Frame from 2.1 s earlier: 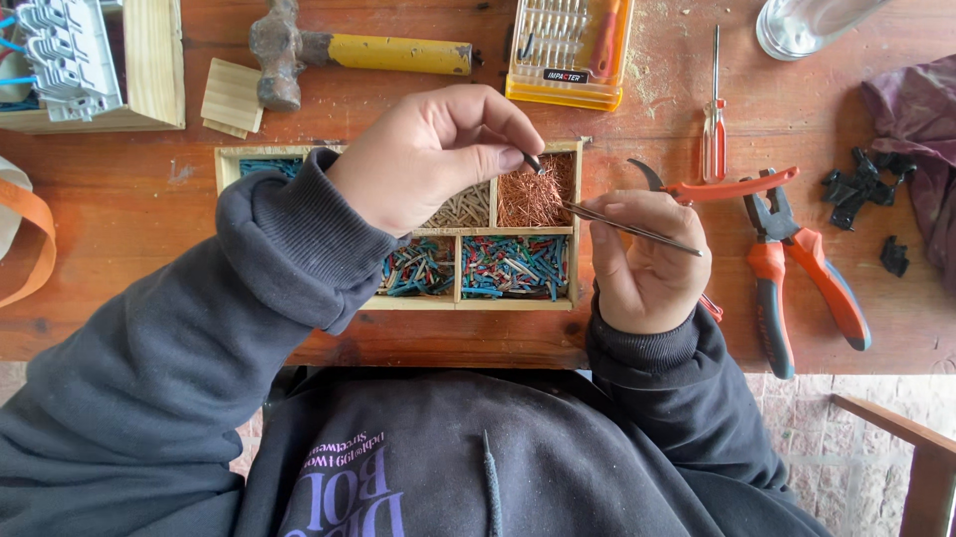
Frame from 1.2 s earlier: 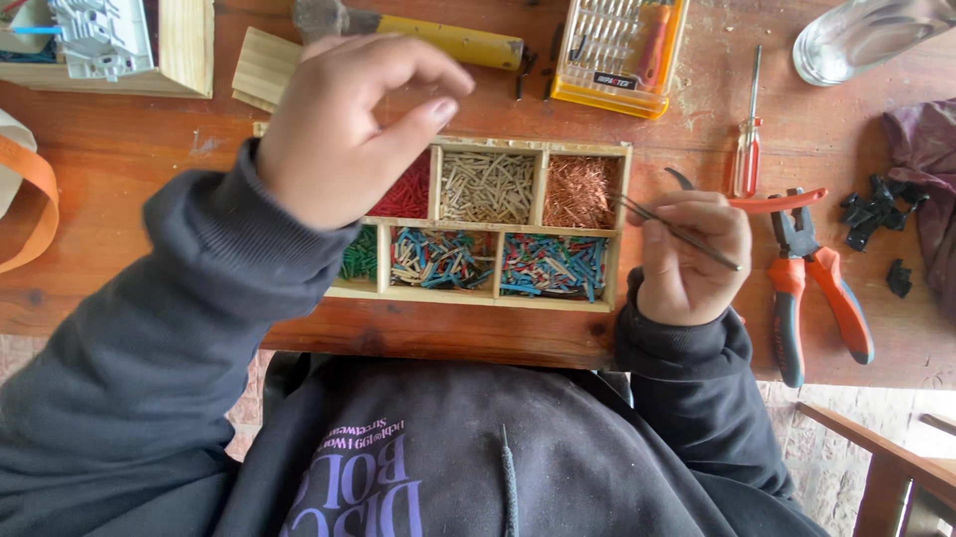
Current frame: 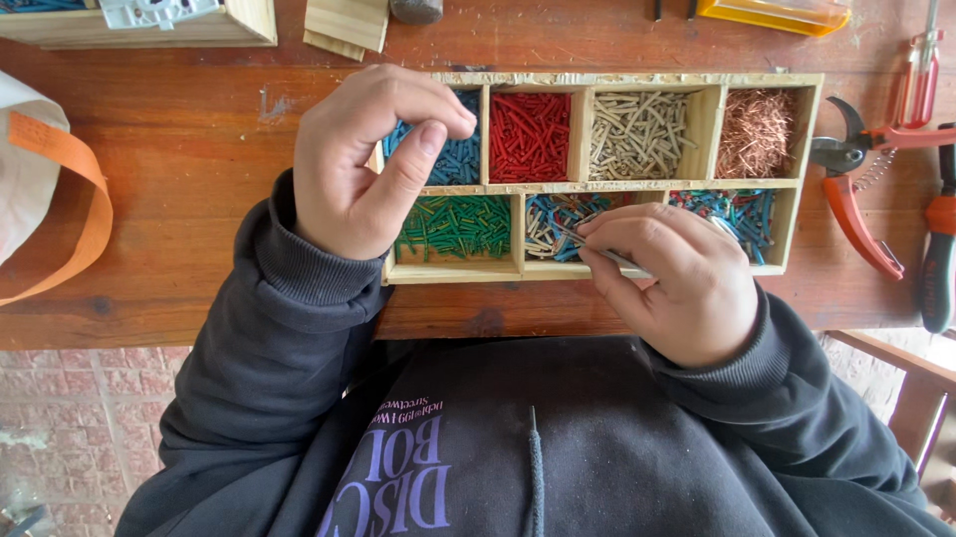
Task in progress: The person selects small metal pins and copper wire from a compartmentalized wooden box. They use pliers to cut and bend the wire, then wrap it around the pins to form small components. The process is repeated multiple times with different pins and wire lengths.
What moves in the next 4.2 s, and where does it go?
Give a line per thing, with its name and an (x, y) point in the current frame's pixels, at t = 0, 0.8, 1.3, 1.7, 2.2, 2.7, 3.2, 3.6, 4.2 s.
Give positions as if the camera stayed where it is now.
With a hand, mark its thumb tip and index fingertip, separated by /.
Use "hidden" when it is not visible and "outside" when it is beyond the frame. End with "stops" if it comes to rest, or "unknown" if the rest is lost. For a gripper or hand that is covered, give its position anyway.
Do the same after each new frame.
metal tweezers: (605, 252) (608, 250) (719, 170) (825, 94) (722, 178) (645, 241) (681, 257) (717, 250) (860, 179)
short black wire piece: hidden hidden hidden hidden hidden hidden (631, 252) (707, 217) (849, 150)
left hand: (437, 120)/(462, 136) (443, 123)/(467, 138) (444, 122)/(467, 137) (444, 125)/(464, 140) (448, 122)/(467, 136) (450, 124)/(468, 138) (452, 124)/(467, 139) (501, 177)/(508, 176) (852, 161)/(858, 149)
right hand: (589, 243)/(590, 241) (610, 250)/(630, 261) (799, 132)/(805, 196) (812, 88)/(851, 97) (691, 237)/(676, 227) (659, 249)/(647, 239) (711, 248)/(702, 242) (723, 251)/(720, 243) (880, 182)/(877, 176)

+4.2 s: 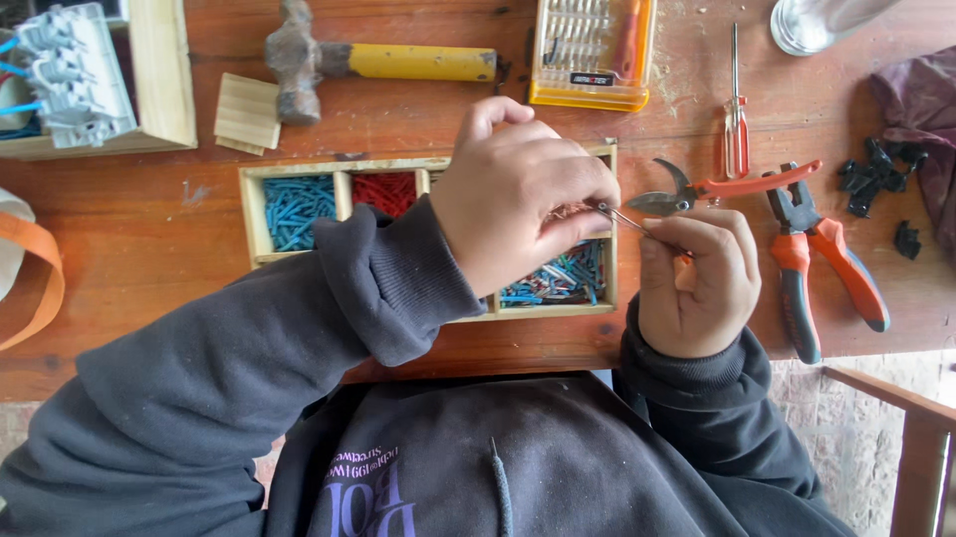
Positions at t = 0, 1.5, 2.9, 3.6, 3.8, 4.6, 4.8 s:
metal tweezers: (642, 228) hidden (619, 222) (611, 212) (609, 209) (604, 202) (605, 202)
left hand: (612, 215)/(605, 207) (593, 156)/(580, 192) (591, 180)/(596, 171) (594, 185)/(592, 182) (594, 185)/(590, 180) (591, 177)/(584, 171) (588, 175)/(582, 172)
right hand: (655, 231)/(657, 225) (654, 232)/(618, 209) (632, 232)/(618, 201) (619, 216)/(609, 199) (620, 213)/(606, 202) (609, 205)/(601, 196) (621, 213)/(602, 198)

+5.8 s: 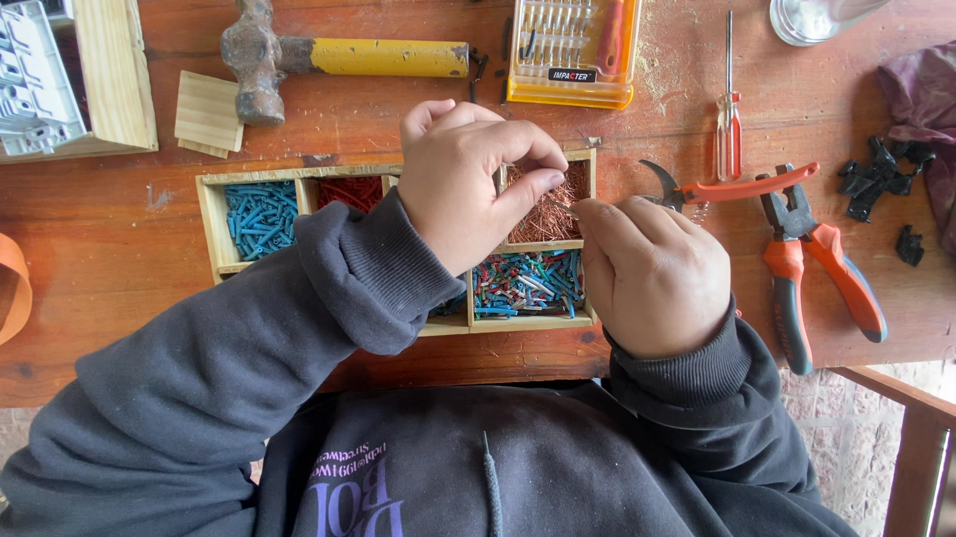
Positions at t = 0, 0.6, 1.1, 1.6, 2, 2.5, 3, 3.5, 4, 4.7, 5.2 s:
metal tweezers: hidden hidden (580, 217) (591, 217) hidden hidden hidden hidden (601, 221) hidden hidden
left hand: (560, 173)/(557, 170) (566, 183)/(562, 182) (554, 166)/(552, 148) (550, 165)/(546, 152) (563, 185)/(558, 178) (571, 189)/(556, 184) (570, 187)/(558, 179) (567, 189)/(560, 183) (540, 184)/(551, 164) (561, 179)/(564, 204) (579, 181)/(587, 203)
right hand: (586, 216)/(579, 214) (591, 224)/(572, 208) (584, 222)/(572, 195) (598, 224)/(579, 186) (584, 214)/(574, 204) (583, 208)/(577, 209) (577, 206)/(566, 196) (576, 208)/(570, 203) (590, 215)/(578, 205) (593, 226)/(582, 221) (611, 226)/(597, 227)

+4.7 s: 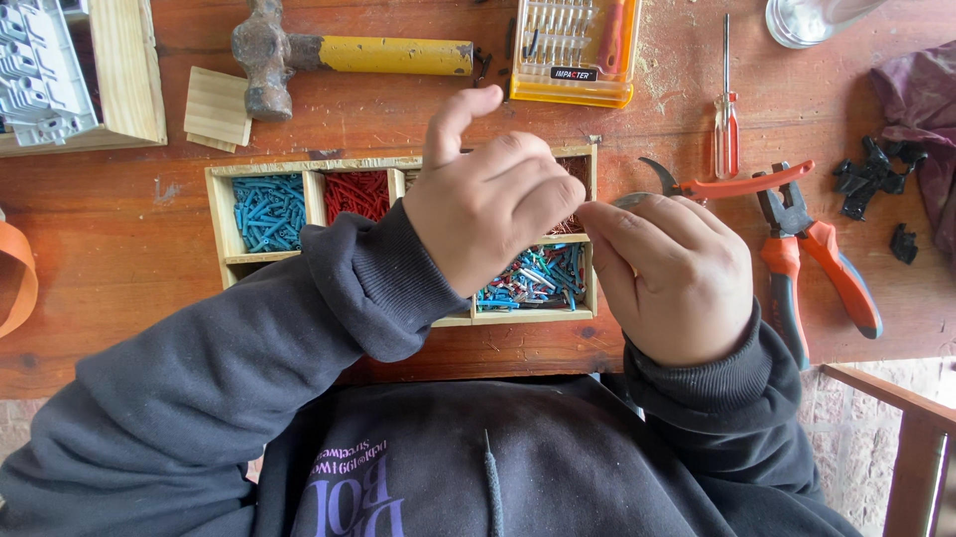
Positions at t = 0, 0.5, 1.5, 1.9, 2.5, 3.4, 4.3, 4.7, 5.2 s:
metal tweezers: hidden hidden hidden hidden hidden hidden (587, 221) (596, 220) (532, 271)
short black wire piece: hidden hidden (558, 190) hidden hidden hidden hidden (503, 89) (471, 111)
left hand: (564, 171)/(566, 196) (581, 174)/(589, 196) (545, 188)/(574, 172) (548, 184)/(584, 196) (567, 186)/(580, 200) (568, 195)/(599, 178) (545, 149)/(567, 112) (490, 97)/(510, 25) (312, 192)/(344, 146)
right hand: (594, 219)/(583, 214) (612, 219)/(598, 220) (623, 221)/(588, 197) (624, 223)/(593, 204) (619, 223)/(585, 211) (612, 217)/(584, 197) (574, 219)/(566, 195) (588, 220)/(575, 195) (528, 268)/(519, 253)

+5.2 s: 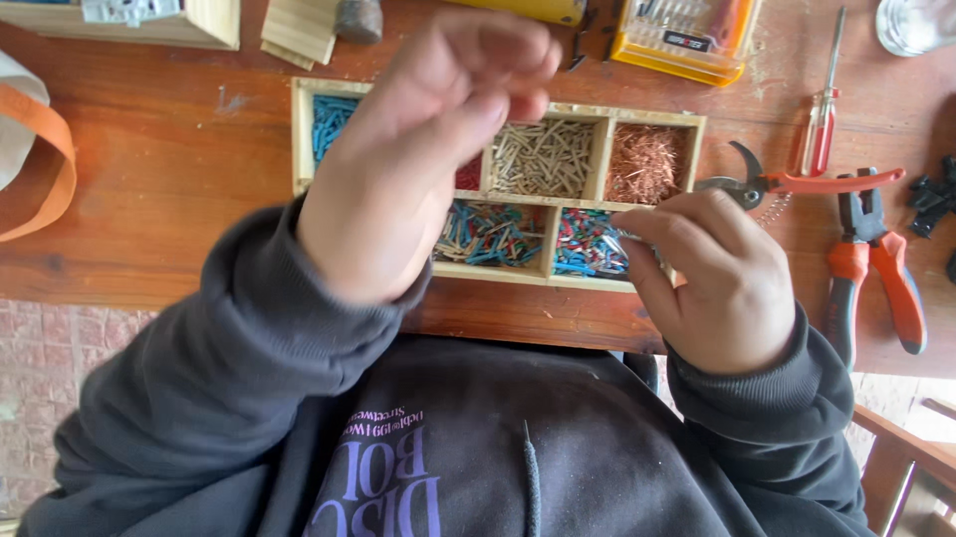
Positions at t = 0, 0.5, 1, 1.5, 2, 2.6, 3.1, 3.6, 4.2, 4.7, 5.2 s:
metal tweezers: (630, 237) (523, 240) (476, 221) hidden hidden (492, 228) (630, 256) (655, 234) (685, 209) (694, 212) (702, 215)
short black wire piece: hidden hidden hidden hidden hidden hidden (585, 241) (677, 179) hidden hidden hidden
left hand: (498, 101)/(534, 58) (324, 205)/(350, 197) (300, 211)/(333, 210) (295, 216)/(327, 214) (298, 215)/(332, 213) (325, 219)/(349, 217) (584, 229)/(583, 233) (667, 164)/(678, 172) (668, 171)/(687, 178) (663, 180)/(679, 177) (665, 174)/(674, 189)
right hand: (626, 234)/(620, 217) (524, 243)/(523, 235) (485, 225)/(483, 219) (489, 222)/(486, 222) (480, 225)/(478, 225) (504, 232)/(501, 226) (641, 251)/(635, 247) (730, 221)/(713, 192) (719, 223)/(701, 203) (723, 221)/(689, 198) (718, 218)/(716, 199)

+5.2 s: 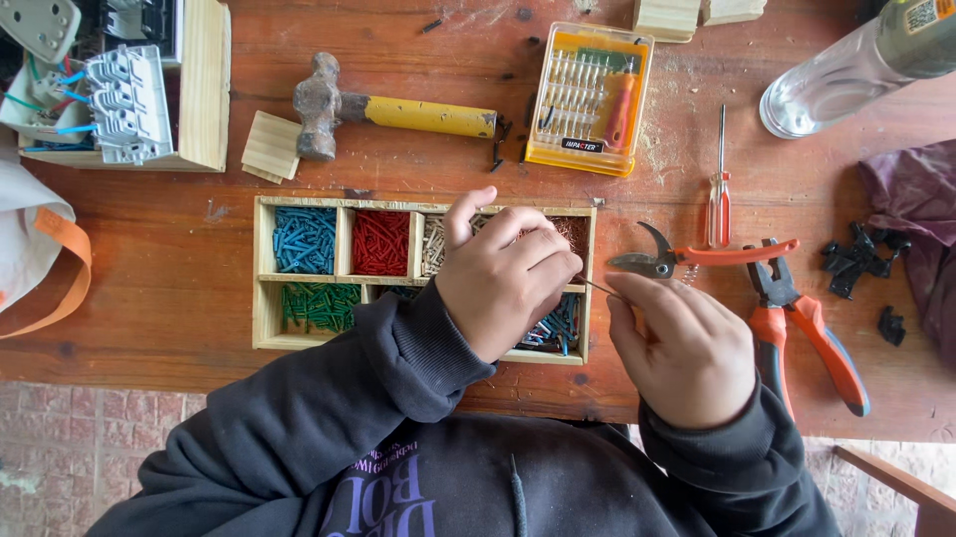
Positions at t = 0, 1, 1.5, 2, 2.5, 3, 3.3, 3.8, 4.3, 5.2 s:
metal tweezers: (605, 289) (633, 288) (633, 283) (626, 284) (626, 278) (626, 278) (624, 277) (620, 284) (615, 273) (614, 277)
left hand: (566, 256)/(576, 268) (554, 243)/(569, 247) (551, 234)/(555, 235) (545, 221)/(551, 239) (549, 229)/(549, 243) (555, 246)/(548, 253) (557, 246)/(555, 246) (545, 235)/(546, 241) (541, 228)/(542, 236) (551, 237)/(545, 244)
right hand: (620, 292)/(613, 275) (613, 275)/(594, 267) (613, 277)/(600, 259) (605, 276)/(595, 257) (609, 269)/(600, 259) (606, 265)/(593, 257) (606, 264)/(591, 256) (598, 271)/(593, 261) (592, 260)/(581, 253) (588, 264)/(580, 254)

